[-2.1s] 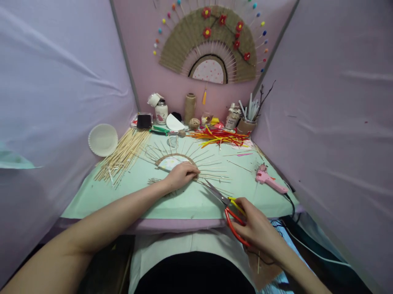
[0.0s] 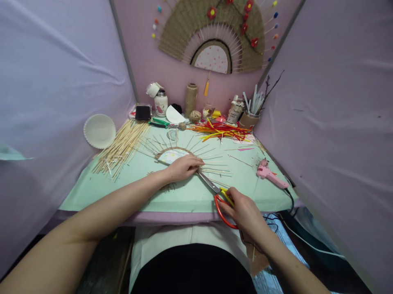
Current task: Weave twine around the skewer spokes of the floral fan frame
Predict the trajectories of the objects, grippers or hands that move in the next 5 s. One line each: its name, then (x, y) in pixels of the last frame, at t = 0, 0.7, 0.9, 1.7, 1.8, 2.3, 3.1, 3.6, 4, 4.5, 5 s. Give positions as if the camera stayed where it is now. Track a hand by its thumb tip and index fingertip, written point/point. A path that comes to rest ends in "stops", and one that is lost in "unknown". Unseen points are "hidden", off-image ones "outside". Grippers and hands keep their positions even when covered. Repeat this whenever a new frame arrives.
floral fan frame with skewer spokes: (175, 155) (175, 155) (175, 155) (175, 156) (175, 155) (175, 156) (174, 156) (174, 156) (174, 156) (195, 112) (193, 118)
red and yellow handled scissors: (220, 192) (220, 192) (221, 194) (238, 189) (243, 173) (236, 147) (237, 149) stops
left hand: (196, 168)/(206, 166) (196, 174)/(207, 166) (197, 174)/(206, 165) (198, 176)/(205, 165) (199, 176)/(205, 165) (199, 174)/(204, 165) (197, 174)/(204, 155) (199, 173)/(199, 173) (199, 173)/(200, 174) (195, 101)/(198, 99) (195, 64)/(195, 68)
right hand: (221, 200)/(227, 201) (221, 199)/(228, 202) (222, 201)/(229, 203) (238, 194)/(247, 198) (242, 179)/(249, 182) (238, 148)/(242, 148) (206, 153)/(210, 156) (193, 138)/(195, 134) (209, 177)/(209, 178) (233, 115)/(228, 100) (207, 83)/(201, 67)

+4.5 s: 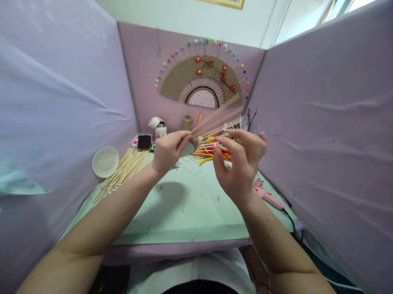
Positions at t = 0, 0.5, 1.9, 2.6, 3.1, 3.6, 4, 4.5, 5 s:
floral fan frame with skewer spokes: (190, 145) (188, 152) (193, 150) (195, 152) (200, 156) stops
pink hot glue gun: (266, 196) (266, 196) (263, 192) (297, 170) (244, 145) (238, 145) stops
left hand: (189, 137)/(192, 135) (188, 118)/(188, 118) (187, 133)/(180, 117) (189, 135)/(184, 121) (194, 140)/(189, 125) stops
right hand: (217, 149)/(213, 139) (197, 129)/(191, 119) (266, 196)/(267, 192) (295, 176)/(267, 174) (248, 153)/(235, 173) (240, 154)/(224, 165) (239, 155)/(223, 163) (239, 155)/(230, 173) (239, 155)/(230, 172)

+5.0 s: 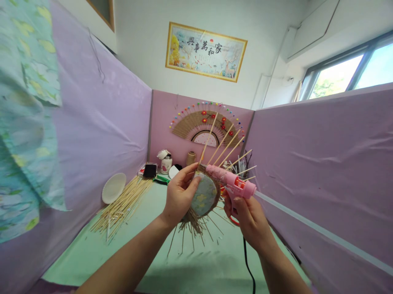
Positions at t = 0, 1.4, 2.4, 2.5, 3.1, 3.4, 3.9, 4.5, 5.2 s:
pink hot glue gun: (233, 185) (264, 207) hidden hidden hidden hidden hidden hidden (266, 247)
left hand: (201, 177)/(198, 165) (197, 174)/(193, 162) (202, 177)/(199, 163) (201, 176)/(199, 163) (203, 177)/(200, 163) (202, 177)/(200, 164) (200, 176)/(200, 166) (200, 170)/(199, 168) (192, 164)/(190, 163)
right hand: (234, 193)/(228, 209) (263, 213)/(258, 208) (206, 161)/(202, 163) (201, 159)/(199, 161) (205, 160)/(203, 164) (205, 163)/(205, 166) (205, 164)/(204, 167) (205, 164)/(206, 168) (204, 213)/(201, 217)

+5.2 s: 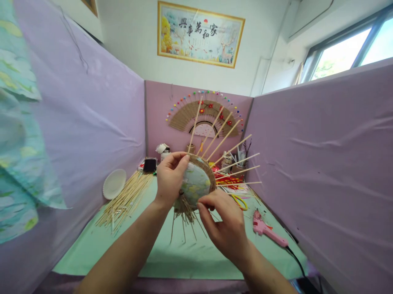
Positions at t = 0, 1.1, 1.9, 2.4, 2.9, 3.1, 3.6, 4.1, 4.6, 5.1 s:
floral fan frame with skewer spokes: (196, 181) (192, 174) (195, 180) (200, 179) stops
left hand: (189, 155)/(187, 155) (174, 172)/(172, 173) (176, 179)/(175, 176) (176, 177)/(177, 179) (177, 177)/(177, 181) (176, 177)/(176, 181) (172, 176)/(177, 179) (176, 178)/(172, 176) stops
right hand: (203, 203)/(200, 207) (198, 189)/(201, 179) (199, 192)/(200, 180) (204, 185)/(205, 179) stops

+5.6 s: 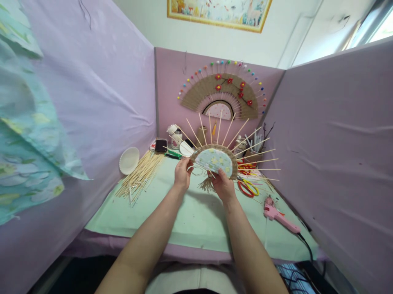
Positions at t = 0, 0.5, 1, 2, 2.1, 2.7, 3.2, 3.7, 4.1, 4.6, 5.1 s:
floral fan frame with skewer spokes: (214, 160) (214, 160) (214, 160) (213, 160) (213, 161) (208, 164) (209, 163) (210, 159) (204, 156) (206, 159) (206, 160)
left hand: (188, 156)/(189, 159) (191, 158)/(189, 161) (190, 157)/(189, 160) (191, 158)/(189, 160) (191, 158)/(189, 161) (196, 163)/(199, 164) (192, 159)/(199, 162) (188, 155)/(198, 157) (200, 162)/(200, 158) (202, 162)/(203, 160) (202, 162)/(203, 160)
right hand: (218, 168)/(221, 161) (218, 168)/(220, 161) (218, 168)/(221, 160) (218, 168)/(220, 161) (218, 168)/(219, 162) (223, 164)/(214, 164) (219, 165)/(215, 164) (220, 166)/(216, 162) (210, 170)/(210, 167) (205, 171)/(203, 172) (204, 172)/(203, 172)

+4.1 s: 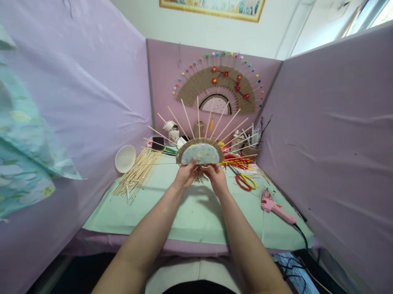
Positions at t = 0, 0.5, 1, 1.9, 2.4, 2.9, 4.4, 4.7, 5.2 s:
floral fan frame with skewer spokes: (200, 152) (203, 154) (203, 155) (203, 156) (193, 148) (191, 147) (202, 156) stops
left hand: (197, 157)/(197, 154) (199, 158)/(199, 156) (199, 158)/(199, 156) (198, 159)/(198, 156) (190, 153)/(190, 152) (186, 151)/(186, 148) (180, 151)/(183, 149) stops
right hand: (207, 165)/(207, 163) (202, 167)/(200, 168) (201, 168)/(200, 167) (200, 169)/(197, 170) (195, 174)/(193, 176) (202, 171)/(202, 166) (212, 163)/(212, 163) stops

